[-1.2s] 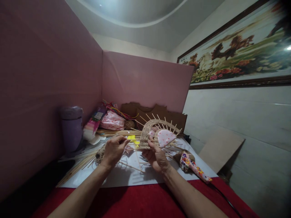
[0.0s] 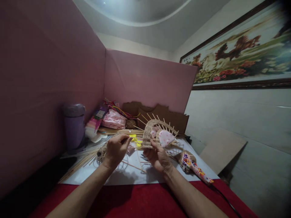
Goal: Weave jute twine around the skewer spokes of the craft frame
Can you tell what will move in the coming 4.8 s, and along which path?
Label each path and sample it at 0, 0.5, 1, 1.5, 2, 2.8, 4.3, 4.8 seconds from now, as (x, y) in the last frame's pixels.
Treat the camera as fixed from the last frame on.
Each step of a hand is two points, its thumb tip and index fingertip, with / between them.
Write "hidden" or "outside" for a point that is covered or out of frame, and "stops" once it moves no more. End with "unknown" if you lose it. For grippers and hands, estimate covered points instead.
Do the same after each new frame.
fan-shaped jute and skewer craft frame: (158, 133) (158, 133) (158, 132) (153, 132) (152, 132) stops
left hand: (131, 138)/(131, 141) (130, 138)/(130, 141) (129, 137)/(129, 140) (131, 139)/(131, 140) (132, 140)/(132, 141) (134, 140)/(134, 140) (138, 143)/(135, 144) (139, 144)/(137, 146)
right hand: (150, 141)/(149, 136) (149, 141)/(147, 137) (149, 141)/(147, 137) (145, 145)/(141, 139) (144, 146)/(140, 143) (147, 144)/(143, 139) (146, 145)/(141, 140) (147, 146)/(144, 140)

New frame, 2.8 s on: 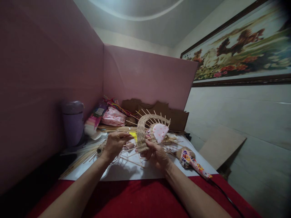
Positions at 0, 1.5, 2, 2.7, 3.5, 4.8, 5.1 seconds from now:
fan-shaped jute and skewer craft frame: (151, 128) (150, 129) (150, 130) (149, 129) (146, 132) stops
left hand: (133, 137)/(133, 137) (137, 139)/(134, 141) (139, 140)/(136, 143) (136, 140)/(135, 141) (130, 137)/(129, 138) (132, 138)/(131, 141) (134, 138)/(131, 143)
right hand: (146, 141)/(142, 136) (145, 142)/(140, 137) (146, 143)/(144, 137) (147, 145)/(144, 138) (145, 148)/(139, 143) stops

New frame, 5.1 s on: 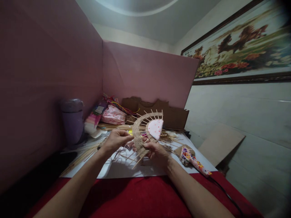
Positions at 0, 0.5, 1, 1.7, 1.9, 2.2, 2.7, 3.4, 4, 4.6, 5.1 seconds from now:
fan-shaped jute and skewer craft frame: (145, 131) (144, 133) (143, 134) (141, 133) (142, 131) (142, 131) (142, 131) (140, 132) (138, 134) (138, 136) (142, 135)
jute twine strand: (130, 137) (128, 136) (128, 135) (124, 134) (124, 133) (124, 133) (125, 133) (119, 132) (120, 131) (119, 131) (118, 129)
left hand: (134, 136)/(131, 141) (133, 135)/(131, 138) (132, 134)/(131, 137) (126, 134)/(125, 134) (128, 133)/(126, 135) (129, 133)/(126, 135) (129, 133)/(126, 136) (122, 131)/(118, 136) (125, 131)/(123, 135) (121, 133)/(118, 135) (122, 129)/(120, 133)
right hand: (144, 146)/(138, 140) (146, 146)/(139, 140) (146, 147)/(138, 141) (147, 148)/(142, 142) (148, 148)/(143, 141) (148, 149)/(143, 142) (148, 150)/(142, 142) (153, 151)/(145, 145) (149, 153)/(142, 147) (154, 154)/(146, 148) (161, 150)/(150, 145)

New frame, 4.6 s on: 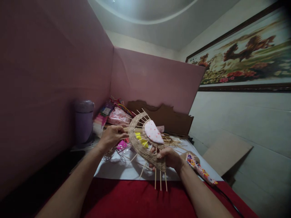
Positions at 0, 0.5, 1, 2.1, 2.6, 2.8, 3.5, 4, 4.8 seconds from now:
fan-shaped jute and skewer craft frame: (144, 139) (148, 138) (147, 138) (138, 141) (130, 152) (131, 153) (155, 163) (158, 164) (162, 168)
jute twine strand: (126, 133) (126, 131) (125, 131) (122, 135) (124, 133) (126, 133) (133, 141) (135, 142) (133, 140)
left hand: (128, 135)/(125, 136) (129, 131)/(127, 135) (131, 130)/(127, 134) (128, 132)/(126, 130) (130, 131)/(133, 129) (132, 131)/(132, 131) (137, 143)/(136, 144) (136, 142)/(136, 144) (134, 140)/(134, 142)
right hand: (160, 157)/(151, 152) (166, 155)/(155, 148) (165, 156)/(154, 150) (150, 157)/(145, 152) (141, 139)/(142, 137) (138, 139)/(141, 134) (151, 146)/(145, 137) (154, 149)/(148, 140) (159, 153)/(150, 147)

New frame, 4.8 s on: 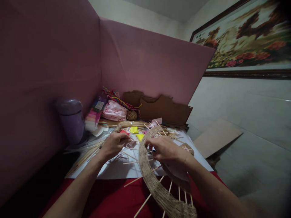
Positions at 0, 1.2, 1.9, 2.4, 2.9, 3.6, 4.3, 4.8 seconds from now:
fan-shaped jute and skewer craft frame: (158, 170) (156, 174) (157, 173) (155, 172) (156, 174) (156, 177) (152, 181) (148, 178)
left hand: (130, 140)/(130, 142) (132, 143)/(130, 144) (131, 139)/(128, 140) (135, 141)/(132, 145) (130, 137)/(121, 144) (134, 143)/(134, 145) (132, 141)/(132, 141) (132, 140)/(129, 143)
right hand: (155, 154)/(147, 148) (153, 157)/(144, 157) (158, 161)/(148, 160) (156, 160)/(145, 156) (161, 164)/(146, 164) (159, 169)/(149, 169) (160, 184)/(148, 183) (157, 186)/(144, 184)

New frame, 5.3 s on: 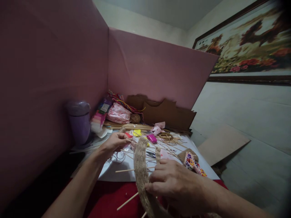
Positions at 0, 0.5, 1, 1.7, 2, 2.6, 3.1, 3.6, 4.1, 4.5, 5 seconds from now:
fan-shaped jute and skewer craft frame: (151, 183) (151, 188) (153, 191) (149, 190) (145, 191) (145, 191) (147, 185) (146, 179) (143, 174) (143, 175) (139, 172)
jute twine strand: (129, 141) (129, 143) (134, 149) (135, 145) (129, 151) (129, 150) (132, 141) (131, 138) (130, 135) stops
left hand: (133, 140)/(126, 144) (133, 141)/(123, 146) (135, 152)/(134, 152) (138, 146)/(136, 146) (132, 150)/(130, 151) (132, 150)/(129, 151) (133, 144)/(133, 142) (135, 138)/(137, 134) (135, 138)/(137, 133) (135, 139)/(137, 134) (128, 135)/(133, 132)
right hand: (164, 199)/(154, 196) (169, 212)/(158, 205) (174, 213)/(160, 205) (166, 216)/(157, 210) outside outside (155, 216)/(150, 211) (156, 201)/(146, 194) (148, 190)/(141, 185) (148, 191)/(140, 186) (141, 193)/(134, 184)

